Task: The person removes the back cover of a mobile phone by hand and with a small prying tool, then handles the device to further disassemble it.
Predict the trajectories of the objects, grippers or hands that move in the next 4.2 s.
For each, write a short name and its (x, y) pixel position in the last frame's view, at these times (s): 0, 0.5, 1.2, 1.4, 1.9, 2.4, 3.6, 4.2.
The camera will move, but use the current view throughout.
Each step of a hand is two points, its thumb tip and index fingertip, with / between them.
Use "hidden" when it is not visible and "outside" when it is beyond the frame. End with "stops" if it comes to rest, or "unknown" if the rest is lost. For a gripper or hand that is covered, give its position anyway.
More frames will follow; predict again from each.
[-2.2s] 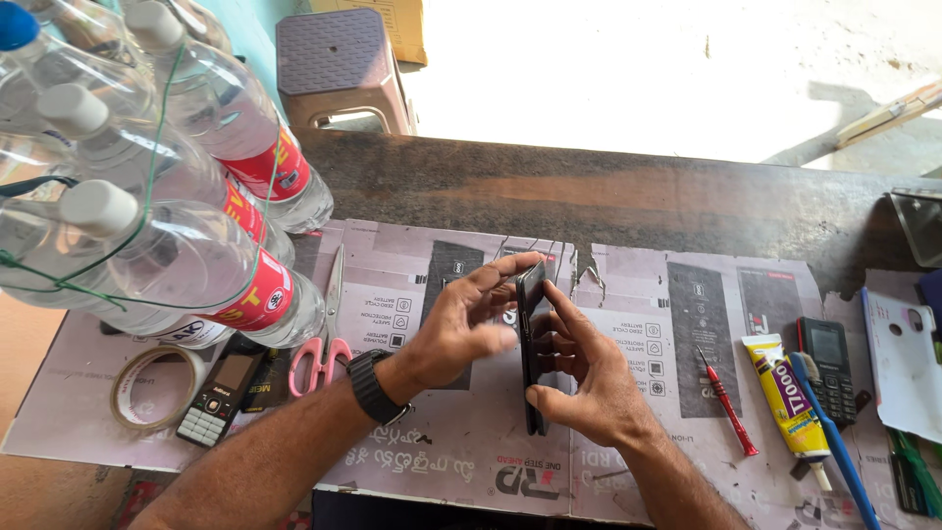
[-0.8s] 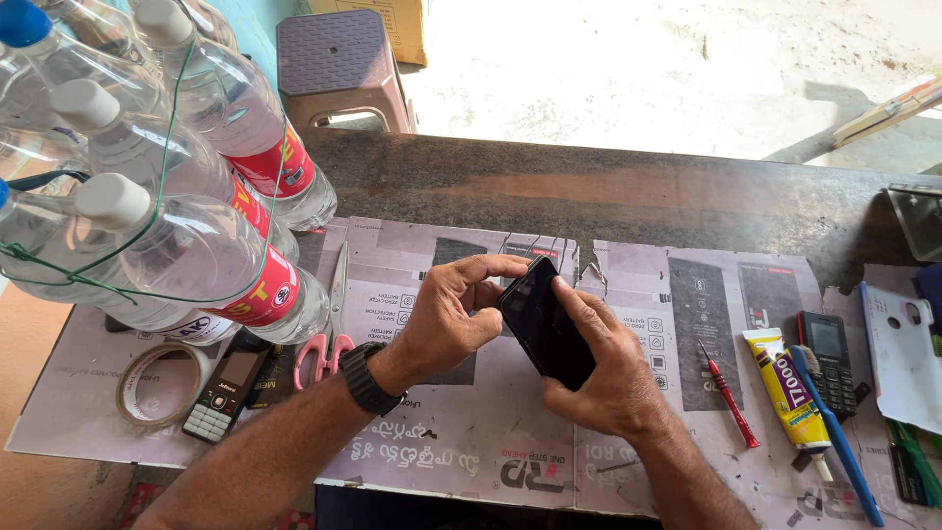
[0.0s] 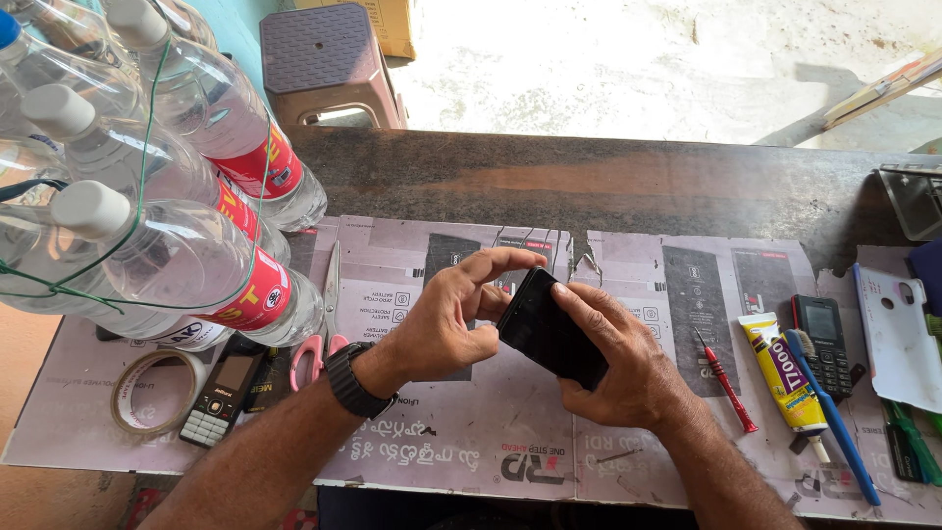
black smartphone: (553, 330) (555, 329) (556, 322) (553, 319) (550, 324) (549, 325) (534, 331) (528, 334)
left hand: (483, 335)/(527, 264) (490, 337)/(540, 284) (494, 326)/(539, 252) (508, 353)/(538, 246) (516, 343)/(537, 254) (519, 314)/(526, 244) (515, 303)/(520, 250) (522, 305)/(524, 247)
right hand: (571, 377)/(556, 285) (588, 376)/(557, 292) (588, 379)/(553, 276) (584, 378)/(552, 271) (580, 382)/(547, 274) (587, 377)/(542, 264) (550, 371)/(533, 279) (549, 375)/(533, 269)

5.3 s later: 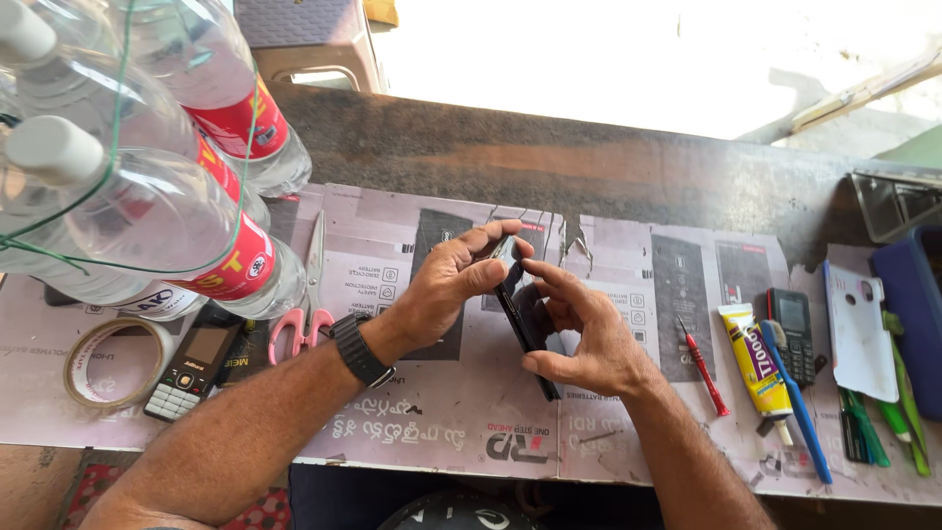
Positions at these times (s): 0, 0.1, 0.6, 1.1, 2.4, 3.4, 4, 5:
black smartphone: (523, 314) (522, 313) (532, 314) (522, 310) (503, 300) (517, 298) (516, 296) (538, 281)
left hand: (494, 267)/(523, 230) (492, 262)/(519, 229) (505, 274)/(516, 225) (518, 290)/(516, 213) (505, 274)/(499, 205) (498, 272)/(496, 208) (506, 271)/(494, 206) (498, 263)/(501, 212)
right hand: (527, 360)/(526, 261) (528, 359)/(526, 263) (545, 347)/(531, 265) (528, 338)/(530, 252) (522, 337)/(525, 267) (534, 342)/(525, 271) (532, 344)/(529, 270) (559, 339)/(535, 270)

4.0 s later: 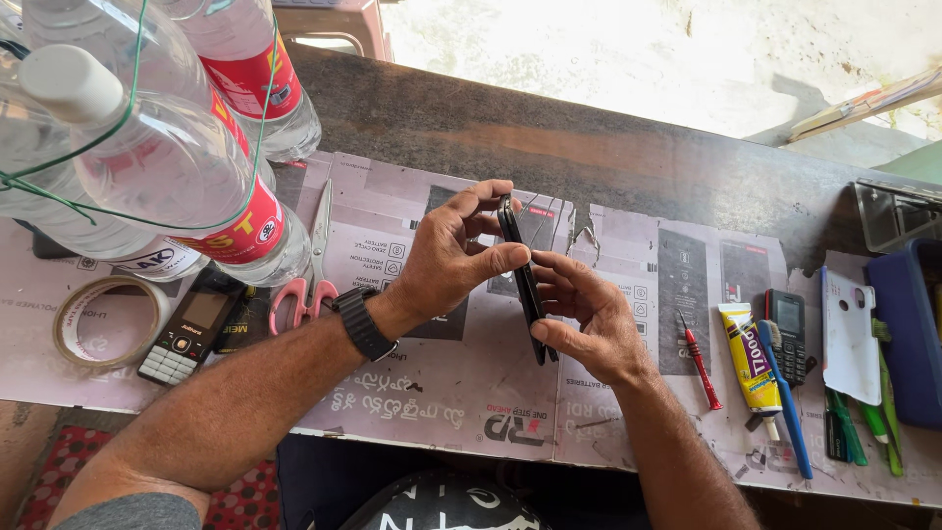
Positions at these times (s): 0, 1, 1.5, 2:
black smartphone: (525, 280) (548, 266) (546, 266) (564, 256)
black phone back cover: hidden (515, 283) (514, 282) (497, 259)
left hand: (521, 253)/(509, 188) (514, 244)/(516, 195) (508, 237)/(512, 188) (478, 212)/(498, 188)
right hand: (538, 329)/(537, 256) (562, 326)/(542, 257) (558, 321)/(544, 257) (570, 302)/(553, 249)

